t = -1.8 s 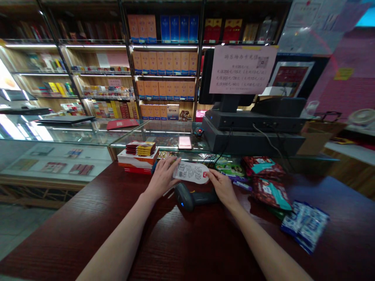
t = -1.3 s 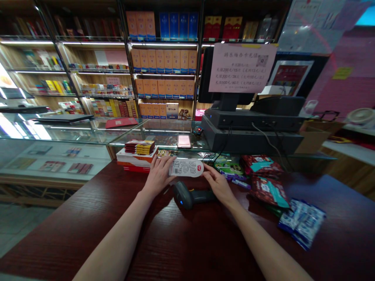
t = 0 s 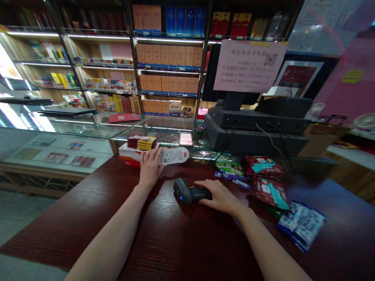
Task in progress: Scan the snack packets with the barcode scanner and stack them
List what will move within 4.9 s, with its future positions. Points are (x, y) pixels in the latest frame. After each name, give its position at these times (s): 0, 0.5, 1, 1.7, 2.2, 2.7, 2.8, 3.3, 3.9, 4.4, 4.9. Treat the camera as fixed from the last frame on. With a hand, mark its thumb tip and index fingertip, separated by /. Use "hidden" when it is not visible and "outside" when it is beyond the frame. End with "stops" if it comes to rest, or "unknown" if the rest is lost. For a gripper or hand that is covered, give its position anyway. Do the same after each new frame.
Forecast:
green snack packet with yellow duck: (173, 156) (173, 156) (174, 156) (174, 156) (174, 157) (174, 157) (175, 156) (176, 157) (177, 157) (184, 161) (190, 165)
left hand: (164, 164)/(163, 148) (163, 163)/(163, 148) (164, 164)/(163, 148) (164, 164)/(163, 149) (164, 163)/(163, 149) (164, 163)/(164, 149) (164, 163)/(164, 149) (165, 164)/(164, 148) (166, 164)/(166, 149) (172, 167)/(172, 151) (179, 171)/(179, 154)
right hand: (201, 200)/(195, 185) (200, 195)/(194, 178) (199, 196)/(193, 179) (199, 199)/(194, 185) (200, 199)/(193, 184) (202, 198)/(195, 181) (202, 198)/(195, 182) (202, 199)/(195, 183) (201, 201)/(197, 183) (208, 177)/(205, 166) (205, 174)/(204, 161)

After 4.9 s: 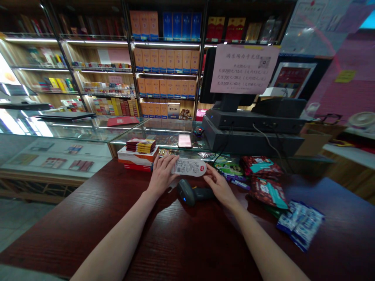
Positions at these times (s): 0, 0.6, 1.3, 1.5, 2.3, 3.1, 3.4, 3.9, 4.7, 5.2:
green snack packet with yellow duck: (189, 167) (190, 171) (191, 166) (192, 166) (195, 167) (187, 165) (180, 164) (159, 164) (136, 177) (134, 182)
left hand: (178, 173)/(178, 157) (178, 174)/(180, 157) (176, 168)/(176, 156) (176, 167)/(178, 163) (181, 171)/(182, 164) (173, 167)/(172, 153) (165, 166)/(164, 152) (136, 162)/(140, 153) (112, 174)/(116, 167) (111, 180)/(115, 173)
right hand: (204, 176)/(203, 163) (204, 175)/(203, 165) (205, 175)/(205, 164) (204, 175)/(204, 166) (207, 174)/(209, 165) (199, 174)/(200, 163) (192, 172)/(192, 161) (169, 175)/(169, 160) (143, 188)/(142, 175) (137, 190)/(140, 184)

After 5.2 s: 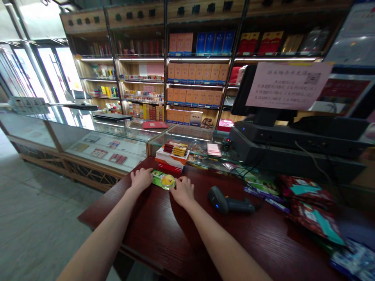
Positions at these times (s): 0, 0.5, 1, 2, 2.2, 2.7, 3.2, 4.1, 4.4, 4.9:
green snack packet with yellow duck: (163, 180) (160, 179) (160, 179) (155, 178) stops
left hand: (150, 174)/(152, 169) (147, 173)/(149, 169) (148, 173)/(150, 168) (185, 169)/(187, 168) (195, 170)/(196, 169) (214, 174)/(215, 173) (238, 178)/(238, 178) (256, 180)/(256, 183) (254, 180)/(254, 183) (253, 187)/(250, 181)
right hand: (172, 187)/(173, 183) (169, 185)/(171, 182) (170, 185)/(172, 180) (208, 179)/(202, 173) (220, 182)/(213, 177) (248, 189)/(240, 184) (268, 194)/(261, 187) (270, 196)/(264, 188) (272, 195)/(266, 186) (270, 192)/(271, 185)

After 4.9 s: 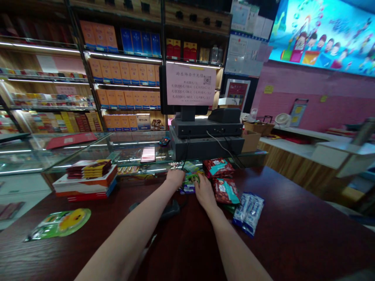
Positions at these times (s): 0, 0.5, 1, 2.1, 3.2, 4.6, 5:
green snack packet with cartoon face: (190, 178) (191, 180) (195, 171) (165, 176) (153, 180) (153, 188) (158, 182)
left hand: (185, 181)/(183, 176) (179, 180)/(183, 182) (185, 180)/(183, 169) (147, 186)/(149, 167) (133, 191)/(134, 179) (130, 183)/(134, 185) (136, 192)/(137, 174)
right hand: (197, 181)/(198, 174) (197, 183)/(197, 175) (204, 172)/(204, 165) (181, 187)/(179, 172) (171, 192)/(166, 177) (166, 186)/(168, 189) (170, 183)/(174, 186)

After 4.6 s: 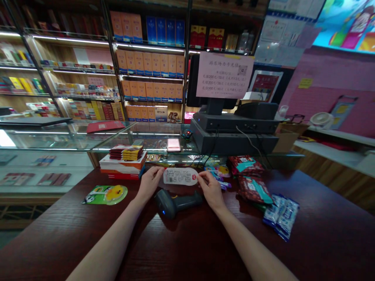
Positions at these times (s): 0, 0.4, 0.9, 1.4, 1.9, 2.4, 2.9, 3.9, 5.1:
black handheld barcode scanner: (175, 204) (175, 204) (175, 204) (175, 204) (175, 204) (175, 204) (175, 204) (177, 204) (185, 194)
green snack packet with cartoon face: (180, 176) (186, 172) (182, 174) (181, 173) (180, 175) (177, 172) (173, 168) (164, 165) (162, 164)
left hand: (163, 169)/(165, 171) (168, 177)/(170, 162) (167, 180)/(172, 166) (168, 182)/(170, 163) (167, 182)/(169, 162) (165, 181)/(165, 163) (163, 177)/(161, 160) (152, 174)/(151, 158) (150, 174)/(149, 157)
right hand: (197, 176)/(197, 178) (200, 173)/(203, 177) (198, 174)/(199, 177) (198, 175)/(198, 178) (197, 176)/(197, 177) (195, 180)/(192, 167) (195, 182)/(193, 167) (182, 216)/(177, 193) (189, 203)/(183, 187)

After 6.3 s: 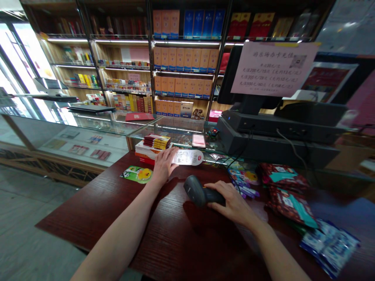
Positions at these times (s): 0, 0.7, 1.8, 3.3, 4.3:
green snack packet with cartoon face: (188, 157) (188, 157) (203, 164) (207, 164) (210, 166)
left hand: (176, 163)/(177, 149) (177, 164)/(177, 148) (188, 169)/(191, 153) (189, 162)/(190, 162) (188, 169)/(192, 156)
right hand: (210, 202)/(205, 188) (211, 206)/(205, 187) (222, 176)/(220, 166) (223, 174)/(223, 166) (223, 179)/(227, 166)

